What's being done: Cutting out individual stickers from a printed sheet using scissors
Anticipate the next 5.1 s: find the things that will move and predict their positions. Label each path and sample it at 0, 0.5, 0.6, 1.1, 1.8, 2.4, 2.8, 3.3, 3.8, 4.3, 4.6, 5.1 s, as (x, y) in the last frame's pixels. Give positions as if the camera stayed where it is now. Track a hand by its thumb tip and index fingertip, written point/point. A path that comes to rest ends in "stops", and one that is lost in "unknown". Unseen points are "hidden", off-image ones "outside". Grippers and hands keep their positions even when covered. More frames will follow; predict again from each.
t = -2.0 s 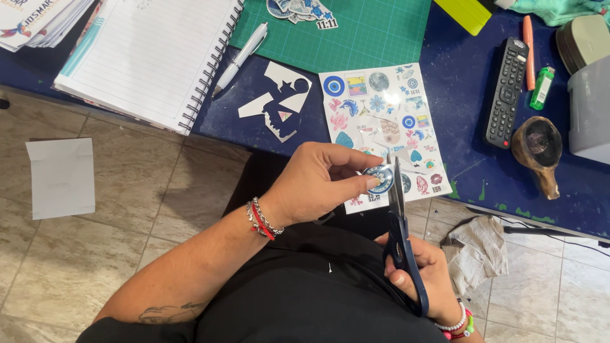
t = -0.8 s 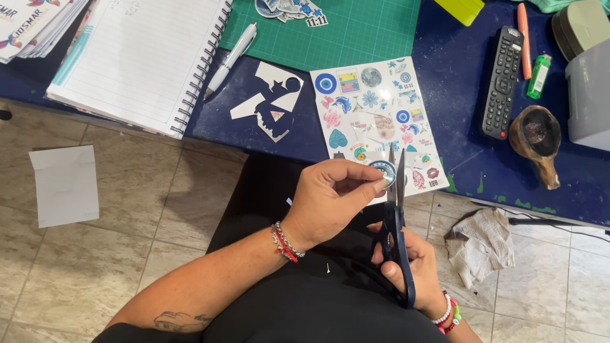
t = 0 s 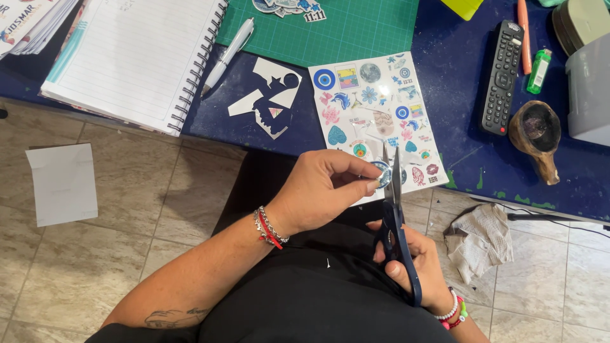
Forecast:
dark blue scissors: (394, 217) (394, 220) (394, 220) (394, 218) (430, 211) (459, 184) (463, 173) (547, 184) outside (484, 212) (383, 230) (402, 225)
round blue sticker: (378, 174) (376, 176) (375, 176) (371, 173) outside stops
printed sticker sheet: (376, 124) (376, 124) (376, 124) (376, 124) (376, 124) (384, 128) (373, 130) (431, 136) (471, 126) (438, 5) (443, 21) (466, 45)
white paper scrap strip: hidden hidden hidden hidden (401, 164) (412, 192) (387, 211) hidden hidden hidden hidden hidden
left hand: (373, 186)/(379, 177) (371, 186)/(377, 178) (370, 185)/(376, 179) (366, 182)/(371, 177) outside (391, 214)/(404, 183) (377, 208)/(375, 205) (335, 156)/(325, 157) (415, 94)/(399, 1) (346, 13)/outside (330, 59)/(325, 12) (344, 103)/(338, 56)
right hand: (389, 266)/(374, 240) (387, 266)/(375, 235) (387, 267)/(376, 236) (388, 263)/(377, 242) (413, 248)/(405, 219) (407, 197)/(425, 202) (419, 190)/(430, 184) (486, 187)/(512, 181) (539, 188)/(574, 184) (461, 253)/(444, 199) (382, 276)/(358, 230) (393, 284)/(364, 217)

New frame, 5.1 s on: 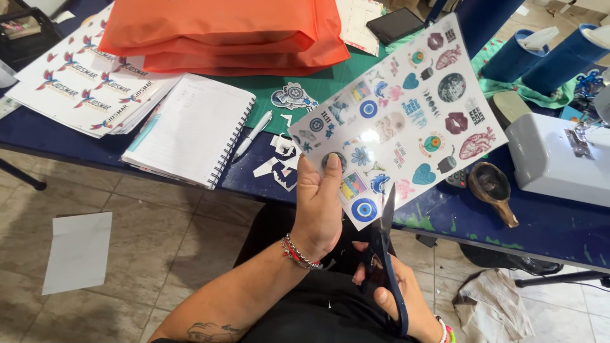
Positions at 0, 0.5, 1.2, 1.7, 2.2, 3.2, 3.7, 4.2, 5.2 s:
printed sticker sheet: (400, 124) (400, 125) (396, 131) (396, 135) (394, 137) (389, 140) (396, 151) (398, 158) (399, 173)
left hand: (332, 157)/(327, 131) (332, 159)/(328, 136) (331, 161)/(320, 131) (331, 161)/(326, 136) (330, 160)/(330, 139) (327, 160)/(329, 141) (333, 162)/(337, 142) (337, 165)/(344, 145) (355, 195)/(357, 158)
right hand: (378, 290)/(356, 248) (378, 295)/(359, 254) (375, 295)/(361, 266) (372, 293)/(361, 266) (371, 294)/(363, 276) (365, 295)/(361, 277) (366, 295)/(369, 298) (364, 296)/(363, 287) (385, 303)/(363, 277)

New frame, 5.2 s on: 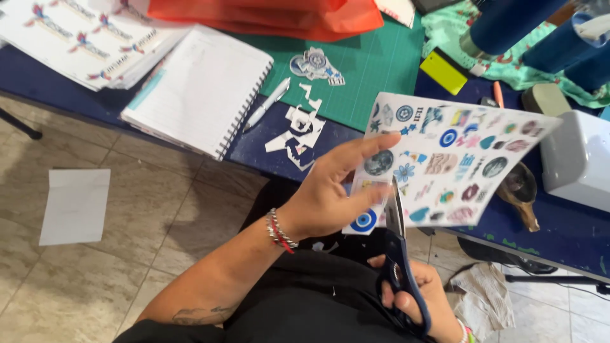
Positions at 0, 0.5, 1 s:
dark blue scissors: (397, 250) (417, 261) (428, 276)
printed sticker sheet: (443, 165) (424, 201) (396, 225)
left hand: (386, 184)/(396, 142) (365, 219)/(402, 164) (353, 237)/(400, 190)
right hand: (399, 299)/(374, 267) (440, 310)/(400, 280) (449, 319)/(415, 291)

